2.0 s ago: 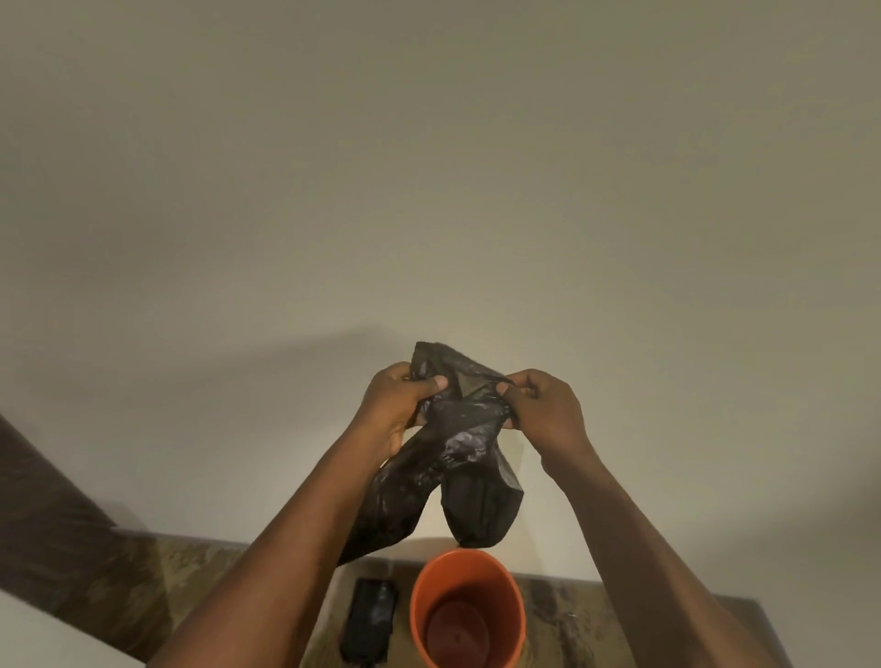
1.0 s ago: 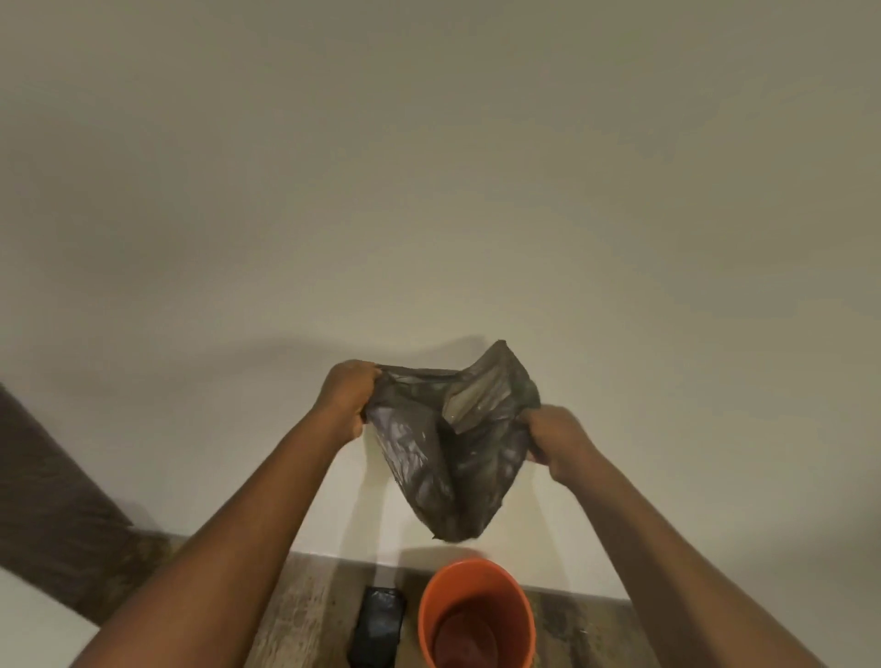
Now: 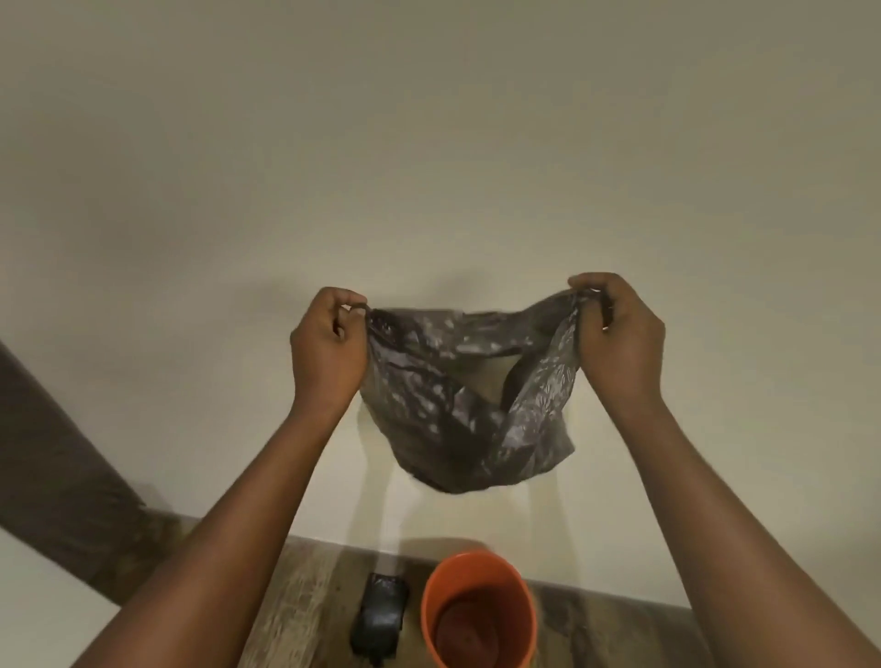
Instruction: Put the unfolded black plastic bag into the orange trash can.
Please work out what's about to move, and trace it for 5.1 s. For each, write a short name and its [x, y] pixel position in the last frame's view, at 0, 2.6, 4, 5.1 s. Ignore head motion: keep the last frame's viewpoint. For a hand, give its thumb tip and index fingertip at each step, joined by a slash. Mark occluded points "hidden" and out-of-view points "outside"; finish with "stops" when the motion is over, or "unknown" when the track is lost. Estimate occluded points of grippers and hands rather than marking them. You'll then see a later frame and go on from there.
black plastic bag: [468, 397] [499, 573] [482, 592] [475, 592]
left hand: [349, 311]/[362, 307] [426, 525]/[435, 531] [432, 551]/[427, 563] [409, 613]/[413, 614]
right hand: [597, 301]/[576, 284] [578, 529]/[569, 544] [541, 567]/[540, 574] [536, 622]/[535, 624]

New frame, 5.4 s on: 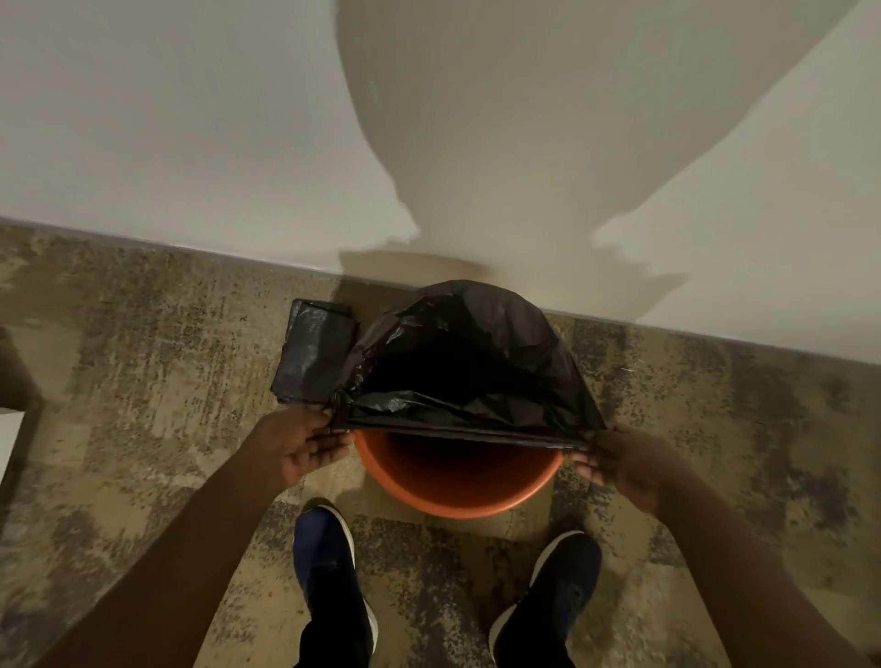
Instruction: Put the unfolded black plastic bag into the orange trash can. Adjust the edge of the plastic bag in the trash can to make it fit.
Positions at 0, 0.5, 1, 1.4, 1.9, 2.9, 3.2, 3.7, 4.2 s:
black plastic bag: [463, 369] [461, 388] [458, 400] [460, 414] [450, 412] [457, 392] stops
left hand: [331, 421]/[341, 417] [354, 436]/[363, 424] [360, 449]/[359, 436] [347, 464]/[373, 460] [351, 461]/[375, 455] [342, 390]/[357, 389] [329, 391]/[349, 388] [346, 377]/[350, 369] [367, 322]/[371, 343]
right hand: [589, 438]/[577, 435] [573, 444]/[551, 443] [534, 489]/[555, 456] [549, 486]/[526, 482] [551, 466]/[517, 455] [573, 397]/[554, 403] [595, 389]/[587, 392] [488, 470]/[494, 440] [529, 324]/[548, 326]

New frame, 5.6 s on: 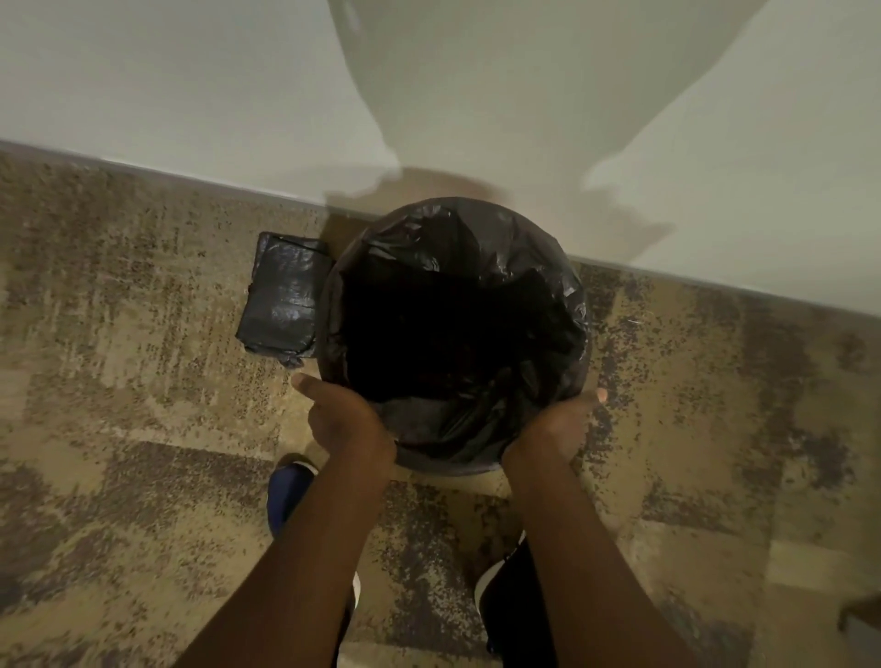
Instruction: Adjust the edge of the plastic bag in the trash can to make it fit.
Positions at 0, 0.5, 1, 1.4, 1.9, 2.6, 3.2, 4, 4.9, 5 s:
black plastic bag: [454, 335] [454, 335] [454, 336] [462, 335] [528, 269] hidden hidden hidden outside outside
orange trash can: [454, 337] [454, 337] [454, 337] [461, 336] [509, 279] hidden hidden hidden outside outside

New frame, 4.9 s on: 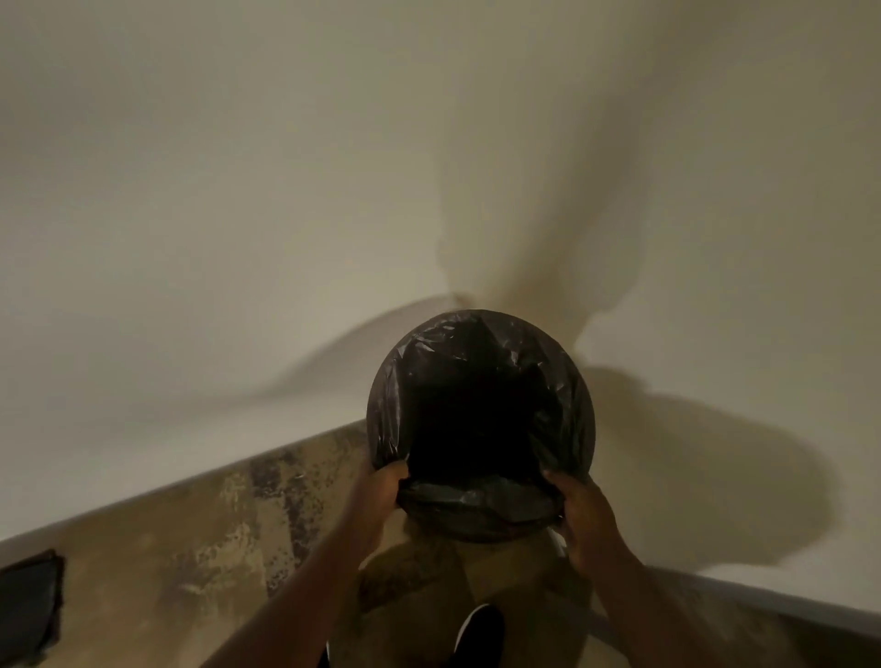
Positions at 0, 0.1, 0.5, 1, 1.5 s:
black plastic bag: [480, 424] [481, 434] [471, 453] [465, 449] [465, 447]
orange trash can: [480, 426] [481, 436] [472, 455] [466, 450] [467, 448]
left hand: [411, 475]/[406, 458] [418, 478]/[412, 462] [425, 483]/[421, 467] [425, 475]/[423, 461] [429, 463]/[411, 455]
right hand: [543, 469]/[550, 460] [535, 475]/[543, 470] [508, 485]/[510, 483] [495, 479]/[498, 480] [499, 468]/[505, 481]

